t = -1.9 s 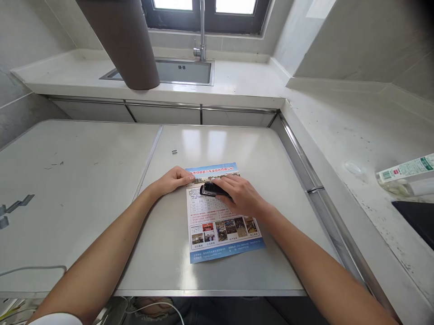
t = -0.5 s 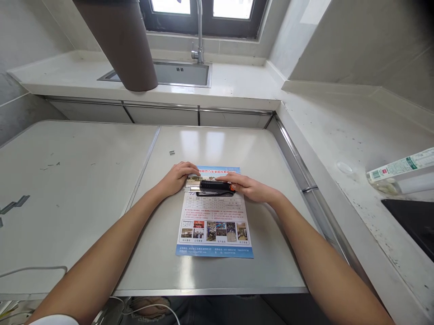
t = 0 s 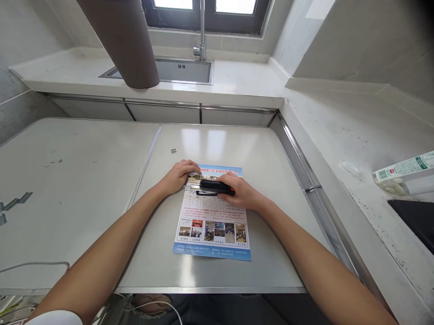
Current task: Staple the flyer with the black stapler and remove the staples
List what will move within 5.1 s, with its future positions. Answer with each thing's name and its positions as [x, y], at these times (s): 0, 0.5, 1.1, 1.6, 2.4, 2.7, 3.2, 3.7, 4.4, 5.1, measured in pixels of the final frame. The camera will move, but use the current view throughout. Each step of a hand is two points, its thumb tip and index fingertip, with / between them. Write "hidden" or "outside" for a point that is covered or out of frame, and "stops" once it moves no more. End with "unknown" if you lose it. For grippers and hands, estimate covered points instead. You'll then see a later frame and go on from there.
black stapler: [216, 188] [221, 178] [221, 173] [223, 172] [220, 198] [221, 199] [221, 199] [221, 199] [221, 199] [219, 195]
small strip of staples: [174, 151] [174, 151] [174, 151] [174, 151] [174, 151] [174, 151] [174, 151] [174, 151] [182, 153] [190, 157]
small strip of staples: hidden hidden hidden hidden [191, 168] [208, 173] [207, 179] [253, 158] [251, 158] [248, 153]
left hand: [189, 172]/[201, 175] [188, 171]/[201, 172] [194, 170]/[205, 166] [193, 169]/[199, 164] [194, 165]/[198, 162] [202, 174]/[207, 168] [205, 181]/[209, 172] [172, 156]/[176, 150] [179, 158]/[183, 156] [189, 163]/[190, 158]
right hand: [219, 196]/[214, 186] [224, 183]/[221, 175] [225, 186]/[214, 179] [234, 178]/[222, 172] [222, 203]/[220, 196] [230, 190]/[212, 184] [220, 197]/[206, 182] [252, 161]/[251, 160] [249, 162]/[248, 159] [220, 201]/[216, 192]

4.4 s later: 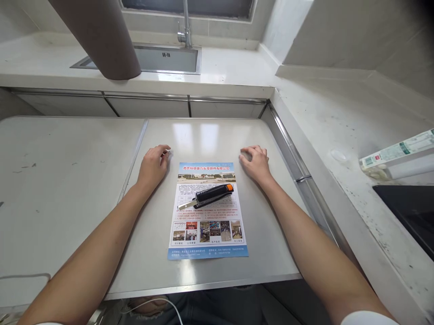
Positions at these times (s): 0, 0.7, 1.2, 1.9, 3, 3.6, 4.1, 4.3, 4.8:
black stapler: [214, 195] [211, 192] [214, 177] stops
blue and white printed flyer: [207, 209] [207, 209] [209, 190] stops
small strip of staples: [170, 150] [178, 154] [188, 165] [191, 170] [191, 171] [190, 170] hidden hidden hidden
left hand: [167, 155]/[172, 152] [178, 159]/[179, 154] [189, 170]/[191, 163] [190, 173]/[192, 169] [190, 174]/[192, 170] [190, 174]/[192, 170] [194, 182]/[196, 182] stops
right hand: [241, 155]/[240, 152] [212, 197]/[208, 188] [214, 181]/[213, 175] stops

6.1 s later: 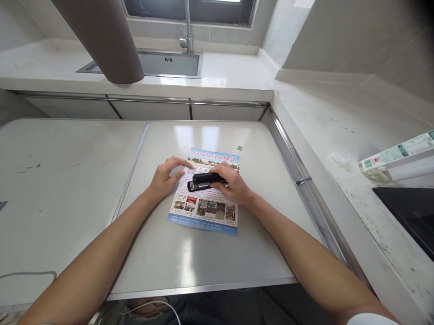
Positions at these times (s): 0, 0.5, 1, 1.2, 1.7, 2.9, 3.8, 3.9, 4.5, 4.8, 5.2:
black stapler: [207, 181] [237, 152] [235, 156] [233, 158] [233, 158] [231, 159] stops
blue and white printed flyer: [209, 191] [202, 199] [199, 204] [199, 204] [199, 204] [199, 205] stops
left hand: [188, 173]/[191, 168] [194, 176]/[194, 169] [190, 179]/[195, 171] stops
right hand: [210, 182]/[209, 176] [243, 157]/[238, 148] [239, 159]/[232, 151] [237, 161]/[229, 153] [238, 161]/[229, 154] [237, 164]/[222, 153] [238, 165]/[223, 154] [239, 165]/[223, 155] [240, 167]/[223, 155] [240, 168]/[223, 156] [237, 170]/[222, 157]

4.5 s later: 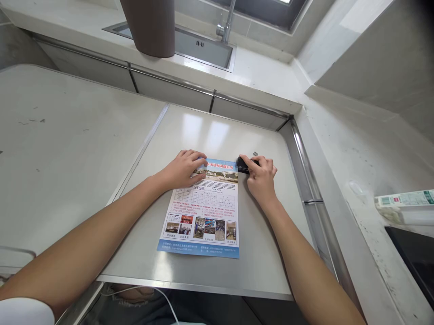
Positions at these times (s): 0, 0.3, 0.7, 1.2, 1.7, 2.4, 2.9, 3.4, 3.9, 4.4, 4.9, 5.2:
black stapler: [245, 165] [245, 165] [245, 166] [244, 165] [250, 166] [245, 162] [229, 184] [251, 190] [251, 190] [243, 191] [210, 184] [190, 177]
blue and white printed flyer: [205, 205] [205, 205] [204, 205] [205, 204] [206, 204] [206, 204] [220, 201] [239, 203] [237, 200] [231, 201] [198, 195] [177, 192]
small strip of staples: [256, 153] [256, 153] [256, 153] [256, 153] [256, 153] [256, 153] [256, 153] [256, 153] [254, 154] [242, 152] [222, 147] [209, 144]
left hand: [205, 175]/[207, 168] [205, 175]/[207, 168] [205, 175]/[208, 169] [204, 175]/[207, 168] [204, 175]/[207, 169] [204, 174]/[207, 168] [194, 157]/[203, 159] [192, 156]/[202, 159] [192, 157]/[201, 160] [187, 147]/[189, 144] [168, 132]/[169, 130] [161, 128]/[161, 126]
right hand: [255, 173]/[240, 157] [254, 174]/[239, 158] [250, 176]/[238, 159] [252, 175]/[241, 159] [260, 176]/[251, 160] [253, 171]/[251, 157] [232, 192]/[232, 187] [261, 162]/[261, 169] [247, 165]/[253, 155] [237, 167]/[239, 155] [202, 160]/[204, 148] [182, 155]/[185, 142]

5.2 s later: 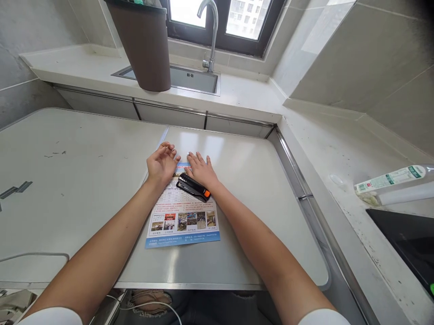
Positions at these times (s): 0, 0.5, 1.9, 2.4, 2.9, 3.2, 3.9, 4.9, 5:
black stapler: [194, 187] [197, 190] [217, 190] [215, 189] [215, 188] [216, 187] [222, 185] stops
blue and white printed flyer: [183, 202] [186, 203] [218, 212] [223, 211] [228, 205] stops
small strip of staples: [208, 156] [187, 153] stops
left hand: [167, 147]/[167, 145] [165, 146]/[166, 146] [205, 172]/[204, 176] [205, 174]/[205, 177] [203, 174]/[207, 175] [202, 173]/[206, 174] [202, 175]/[208, 179] [198, 173]/[206, 178] [199, 172]/[207, 176]
right hand: [185, 168]/[186, 157] [193, 170]/[194, 162] [221, 195]/[217, 188] [219, 194]/[216, 185] [220, 192]/[216, 184] [221, 191]/[218, 183] [230, 186]/[224, 180] [227, 191]/[223, 181] [229, 188]/[225, 180]

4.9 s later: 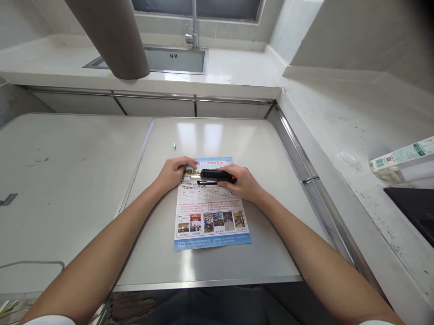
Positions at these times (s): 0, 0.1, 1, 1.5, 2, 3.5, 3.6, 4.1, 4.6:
black stapler: [218, 177] [219, 175] [224, 163] [220, 177] [220, 184] [223, 185] stops
small strip of staples: [174, 145] [174, 145] [174, 145] [174, 145] [174, 145] [175, 146] [175, 147] [177, 151] [179, 154]
left hand: [187, 167]/[196, 171] [188, 166]/[197, 169] [187, 160]/[192, 155] [188, 156]/[189, 153] [199, 167]/[199, 160] [173, 154]/[177, 148] [175, 157]/[180, 148] [172, 160]/[183, 155] [174, 159]/[181, 156]
right hand: [219, 183]/[215, 173] [221, 179]/[216, 171] [237, 168]/[224, 164] [222, 184]/[220, 174] [220, 189]/[218, 179] [242, 159]/[246, 146] [241, 161]/[244, 147] [240, 161]/[239, 149] [245, 158]/[241, 150]

